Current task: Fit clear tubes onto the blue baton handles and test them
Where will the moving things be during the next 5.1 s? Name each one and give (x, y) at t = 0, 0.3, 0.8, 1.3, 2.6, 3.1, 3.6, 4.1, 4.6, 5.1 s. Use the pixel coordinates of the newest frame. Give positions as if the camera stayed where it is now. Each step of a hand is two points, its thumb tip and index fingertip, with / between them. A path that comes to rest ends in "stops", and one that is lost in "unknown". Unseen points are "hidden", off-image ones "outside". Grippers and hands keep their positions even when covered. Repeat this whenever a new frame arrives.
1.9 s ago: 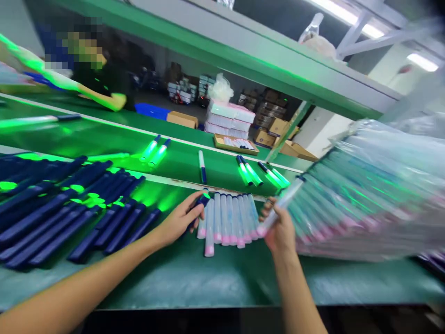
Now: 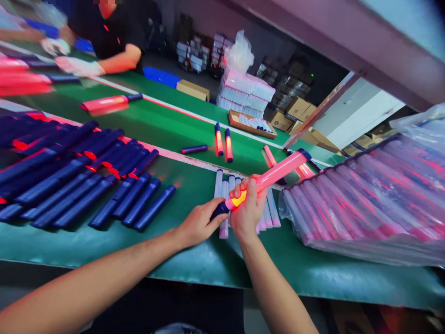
clear tube with pink end: (270, 177) (274, 180) (261, 184) (259, 178) (222, 148) stops
dark blue baton handle: (218, 212) (214, 214) (206, 219) (208, 217) (214, 163) stops
dark blue baton handle: (195, 149) (207, 149) (207, 158) (189, 196) (184, 196) (233, 217) (232, 222) (231, 219) (210, 233) (227, 154)
clear tube with pink end: (273, 209) (273, 209) (273, 209) (273, 209) (274, 207) (291, 181) (293, 183) (318, 184) hidden (255, 122)
left hand: (226, 217)/(228, 204) (210, 159)/(208, 152) (204, 163)/(202, 156) (201, 215)/(205, 194) (210, 167)/(205, 156) (235, 215)/(237, 205) (237, 217)/(234, 226) (228, 217)/(233, 208) (212, 226)/(219, 222) (228, 143)/(222, 147)
right hand: (255, 180)/(255, 180) (261, 183)/(263, 180) (259, 183)/(259, 182) (252, 183)/(252, 179) (271, 197)/(272, 193) (290, 171)/(283, 163) (285, 175)/(279, 169) (302, 165)/(290, 154) (239, 190)/(239, 172) (265, 189)/(267, 182)

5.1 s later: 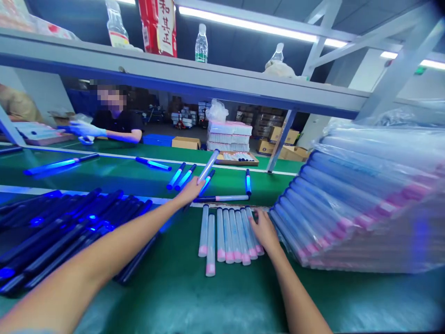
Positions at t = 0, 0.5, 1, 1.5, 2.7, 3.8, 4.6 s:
dark blue baton handle: (191, 194) (208, 191) (208, 191) (208, 191) hidden hidden hidden
clear tube with pink end: (208, 167) (217, 180) (217, 180) (217, 180) hidden hidden hidden
clear tube with pink end: (254, 231) (269, 220) (249, 211) (239, 208) (171, 222) (193, 180) (193, 180)
dark blue baton handle: (139, 258) (137, 267) (210, 259) (202, 267) hidden (174, 190) (174, 190)
clear tube with pink end: (248, 234) (248, 234) (248, 234) (248, 234) (248, 234) (244, 199) (232, 205)
dark blue baton handle: hidden hidden (142, 245) (142, 245) (142, 245) (191, 237) (205, 238)
left hand: (207, 182)/(204, 185) (169, 236)/(165, 231) (212, 264)/(217, 259) (210, 262)/(214, 273) unknown
right hand: (249, 215)/(252, 208) (266, 214)/(265, 213) (256, 199)/(251, 196) (244, 201)/(241, 197) (144, 240)/(157, 218) (250, 190)/(246, 187) (240, 199)/(236, 197)

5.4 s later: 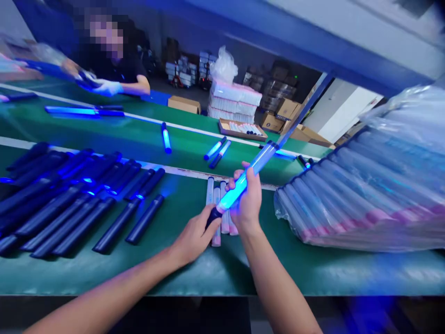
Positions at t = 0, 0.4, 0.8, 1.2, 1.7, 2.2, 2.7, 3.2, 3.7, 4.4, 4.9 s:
clear tube with pink end: (245, 179) (238, 179) hidden (208, 146) (221, 144) (221, 144) (221, 144) (221, 144) (221, 144) hidden hidden
dark blue baton handle: (211, 220) (205, 231) (206, 202) (206, 185) (211, 158) (211, 158) (211, 158) (211, 158) (211, 158) hidden hidden
clear tube with pink end: (248, 213) (248, 213) (248, 213) (248, 213) (267, 201) (270, 186) (274, 187) (266, 189) (244, 201) (222, 133) (215, 153)
dark blue baton handle: (145, 219) (145, 219) (145, 219) (158, 213) (174, 207) (217, 222) (222, 228) (212, 247) (213, 241) (210, 180) (208, 170)
clear tube with pink end: (240, 206) (240, 206) (240, 206) (240, 206) (240, 206) (240, 206) (240, 206) (240, 206) (240, 206) (240, 206) (252, 199)
dark blue baton handle: hidden hidden hidden hidden hidden (145, 234) (145, 234) (145, 234) (145, 234) (152, 229) (156, 226)
left hand: (219, 219)/(220, 209) (213, 220)/(221, 216) (202, 228)/(209, 223) (209, 164)/(205, 157) (181, 208)/(182, 190) (225, 225)/(228, 218) (228, 230)/(232, 232) (221, 235)/(235, 249) (224, 245)/(226, 245) (217, 161)/(211, 152) (159, 227)/(159, 212)
right hand: (253, 166)/(249, 164) (229, 176)/(227, 169) (203, 192)/(205, 181) (242, 195)/(247, 187) (269, 183)/(260, 180) (286, 172)/(278, 166) (299, 177)/(283, 166) (299, 173)/(277, 158) (248, 205)/(248, 186) (240, 184)/(244, 175) (248, 193)/(245, 188)

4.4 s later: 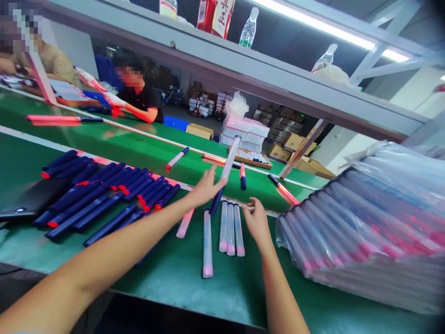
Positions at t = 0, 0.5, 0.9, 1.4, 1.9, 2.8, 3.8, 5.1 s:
clear tube with pink end: (230, 161) (223, 175) (223, 175) (223, 175) (223, 175) (223, 175) hidden hidden
dark blue baton handle: (216, 199) (215, 189) (215, 189) (215, 189) (215, 189) (215, 189) hidden hidden
clear tube with pink end: (238, 230) (253, 222) (265, 204) (261, 199) (256, 199) (239, 204) (216, 167) (216, 167)
dark blue baton handle: (161, 235) (165, 234) (206, 201) (220, 228) (210, 237) (204, 231) (206, 172) (206, 172)
clear tube with pink end: (231, 228) (231, 228) (231, 228) (231, 228) (231, 228) (231, 228) (234, 216) (261, 206)
dark blue baton handle: hidden hidden hidden hidden hidden hidden (172, 194) (218, 240)
left hand: (224, 182)/(220, 174) (166, 236)/(168, 222) (209, 208)/(210, 195) (226, 237)/(226, 243) (220, 239)/(229, 254) (216, 241)/(221, 245) (177, 199)/(179, 192) (226, 241)/(228, 236)
right hand: (242, 205)/(247, 198) (249, 215)/(247, 211) (268, 196)/(264, 193) (273, 193)/(265, 190) (270, 195)/(261, 191) (229, 209)/(228, 201) (235, 205)/(232, 204) (267, 197)/(260, 194)

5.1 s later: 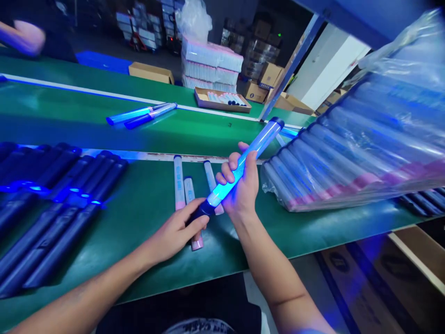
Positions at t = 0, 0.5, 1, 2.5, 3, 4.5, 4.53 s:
clear tube with pink end: (245, 162) (252, 170) (233, 162) (211, 182) (177, 120) stops
dark blue baton handle: (198, 214) (190, 223) (177, 221) (159, 242) (165, 138) stops
clear tube with pink end: (211, 182) (211, 182) (211, 182) (211, 182) (211, 182) (248, 160) (248, 159)
left hand: (208, 216)/(210, 206) (210, 222)/(211, 229) (206, 217)/(208, 224) (191, 232)/(198, 227) (141, 165)/(138, 157) (203, 212)/(210, 201) (203, 212)/(210, 201)
right hand: (253, 149)/(242, 147) (272, 158)/(250, 163) (227, 153)/(226, 163) (192, 173)/(191, 161) (204, 184)/(210, 173) (261, 142)/(248, 150) (259, 142)/(246, 150)

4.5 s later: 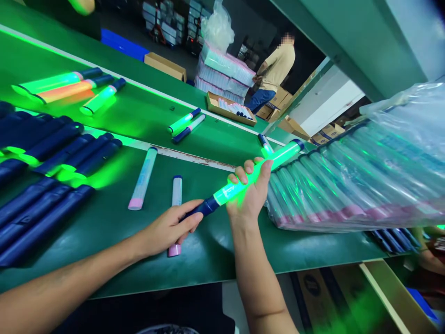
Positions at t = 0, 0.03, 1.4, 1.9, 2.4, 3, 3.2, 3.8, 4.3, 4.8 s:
clear tube with pink end: (258, 173) (258, 172) (196, 121) (224, 135) (224, 135) (224, 135) (224, 135) (224, 135) hidden hidden
dark blue baton handle: (198, 212) (198, 211) (177, 182) (203, 155) (203, 155) (203, 155) (203, 155) (203, 155) hidden hidden
clear tube with pink end: (176, 212) (176, 212) (176, 212) (194, 227) (260, 180) (271, 183) (274, 183) (263, 178) (285, 172) (253, 179)
dark blue baton handle: hidden hidden hidden (90, 161) (234, 217) (229, 224) (230, 221) (228, 219) (223, 226) (187, 248)
left hand: (202, 214)/(208, 205) (202, 214)/(208, 204) (184, 148)/(192, 152) (120, 156)/(117, 151) (212, 214)/(213, 208) (211, 214)/(207, 222) (211, 212)/(206, 222) (210, 215)/(208, 205) (208, 215)/(210, 202) (201, 217)/(210, 212)
right hand: (272, 158)/(257, 163) (270, 158)/(256, 163) (194, 167)/(203, 154) (182, 200)/(188, 182) (269, 166)/(262, 160) (274, 166)/(265, 162) (275, 167)/(266, 162) (259, 160)/(251, 163) (267, 160)/(252, 154) (237, 180)/(229, 170)

